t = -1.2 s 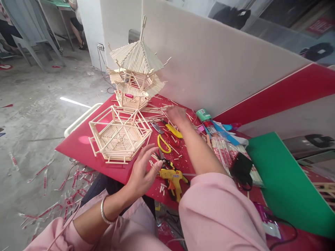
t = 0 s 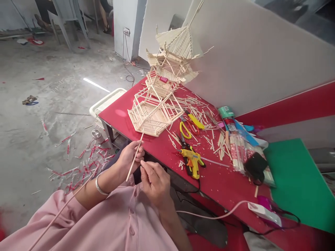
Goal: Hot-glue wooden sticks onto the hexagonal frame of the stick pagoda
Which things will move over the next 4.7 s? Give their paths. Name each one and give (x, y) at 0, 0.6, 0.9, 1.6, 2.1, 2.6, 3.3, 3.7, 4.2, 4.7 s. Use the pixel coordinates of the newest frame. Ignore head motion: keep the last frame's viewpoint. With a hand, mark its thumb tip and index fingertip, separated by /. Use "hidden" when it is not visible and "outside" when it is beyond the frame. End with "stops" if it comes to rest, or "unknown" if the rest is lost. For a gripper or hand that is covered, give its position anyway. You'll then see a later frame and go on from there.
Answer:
long wooden stick: (135, 156) (141, 155) stops
left hand: (142, 142)/(141, 144) (145, 138)/(148, 144) (145, 137)/(149, 142) (144, 136)/(149, 136) (145, 136)/(148, 134) stops
right hand: (144, 171)/(141, 160) (153, 147)/(150, 142) stops

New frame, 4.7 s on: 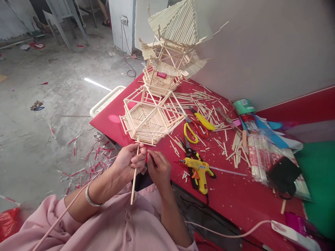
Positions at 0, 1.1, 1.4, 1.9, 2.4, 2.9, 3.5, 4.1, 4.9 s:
long wooden stick: (135, 172) (171, 189) (180, 187) (185, 198) (184, 204) (186, 200) (177, 177) (177, 160) (188, 165)
yellow hot glue gun: (199, 168) (199, 168) (199, 168) (198, 167) (216, 178) (230, 176) (231, 180) stops
black and yellow shears: (191, 155) (191, 155) (191, 155) (191, 155) (191, 155) (191, 155) (191, 154) (224, 177) (195, 175)
left hand: (141, 147)/(142, 145) (171, 157)/(169, 159) (178, 159)/(174, 162) (181, 165)/(177, 169) (181, 168)/(177, 171) (184, 168)/(178, 171) (180, 164)/(173, 166) (176, 154)/(172, 158) (187, 158)/(181, 165)
right hand: (150, 156)/(146, 151) (219, 168)/(207, 153) (214, 177)/(215, 171) (199, 177)/(198, 171) (235, 189)/(228, 180) (225, 188)/(226, 182) (188, 168)/(201, 159) (231, 192)/(191, 171) (198, 197)/(191, 171)

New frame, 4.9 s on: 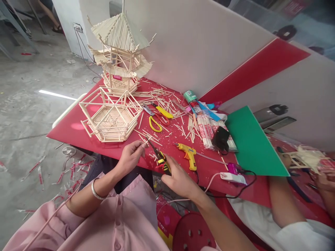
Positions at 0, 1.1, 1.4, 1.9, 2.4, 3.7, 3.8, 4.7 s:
long wooden stick: (142, 146) (147, 150) (147, 150) (142, 156) (143, 149) (135, 143) stops
short cut piece of wooden stick: hidden hidden hidden hidden hidden (130, 147) (124, 147) (107, 143)
black and yellow shears: (160, 156) (159, 157) (158, 159) (158, 161) (163, 165) (163, 165) (163, 160) (160, 156)
left hand: (148, 143)/(146, 152) (152, 150)/(145, 160) (152, 150)/(147, 159) (148, 154)/(150, 159) (150, 148)/(143, 157) (131, 145)/(132, 149) (125, 147)/(126, 149) (109, 145)/(106, 148)
right hand: (165, 174)/(158, 155) (165, 175)/(158, 158) (165, 175)/(158, 161) (164, 176)/(154, 157) (168, 179)/(159, 165) (165, 176)/(165, 160) (163, 169)/(170, 156) (126, 156)/(122, 151)

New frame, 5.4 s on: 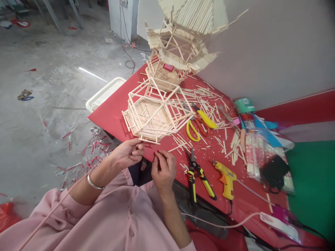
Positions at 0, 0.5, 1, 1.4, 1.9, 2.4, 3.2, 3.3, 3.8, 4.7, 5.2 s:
short cut piece of wooden stick: (141, 139) (140, 139) (140, 139) (140, 138) (141, 139) (141, 143) (150, 162) (151, 162) (151, 161) (148, 153) (147, 152)
yellow hot glue gun: (227, 176) (227, 176) (227, 176) (227, 176) (226, 173) (243, 180) (189, 167) (189, 167) (188, 165) (182, 166) (181, 165)
left hand: (142, 141)/(139, 143) (142, 141)/(138, 143) (142, 141)/(138, 142) (142, 141)/(138, 142) (142, 142)/(138, 142) (144, 142)/(140, 147) (150, 164)/(152, 165) (150, 164)/(153, 165) (152, 165)/(152, 165) (147, 154)/(144, 162) (146, 153)/(142, 163)
right hand: (158, 158)/(155, 152) (157, 158)/(155, 152) (157, 158)/(155, 152) (159, 162)/(158, 154) (223, 181)/(229, 176) (232, 187)/(237, 186) (183, 174)/(188, 179) (184, 174)/(188, 179) (183, 172)/(187, 176) (178, 172)/(184, 173) (178, 171)/(182, 172)

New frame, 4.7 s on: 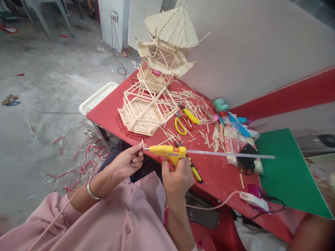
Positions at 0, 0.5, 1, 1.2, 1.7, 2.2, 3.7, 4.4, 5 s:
short cut piece of wooden stick: (142, 144) (142, 143) (142, 143) (141, 143) (138, 139) (137, 134) stops
yellow hot glue gun: (172, 153) (171, 152) (171, 151) (173, 151) (192, 161) (189, 161) (190, 158) stops
left hand: (142, 145)/(139, 151) (141, 145)/(138, 151) (141, 145)/(137, 152) (141, 144)/(137, 152) (138, 139)/(134, 144) (137, 136)/(135, 139) (137, 136)/(134, 137) stops
right hand: (169, 157)/(173, 158) (169, 157)/(172, 158) (169, 157)/(172, 158) (165, 154)/(171, 158) (186, 162)/(192, 169) (187, 165)/(194, 169) (146, 148)/(143, 146) stops

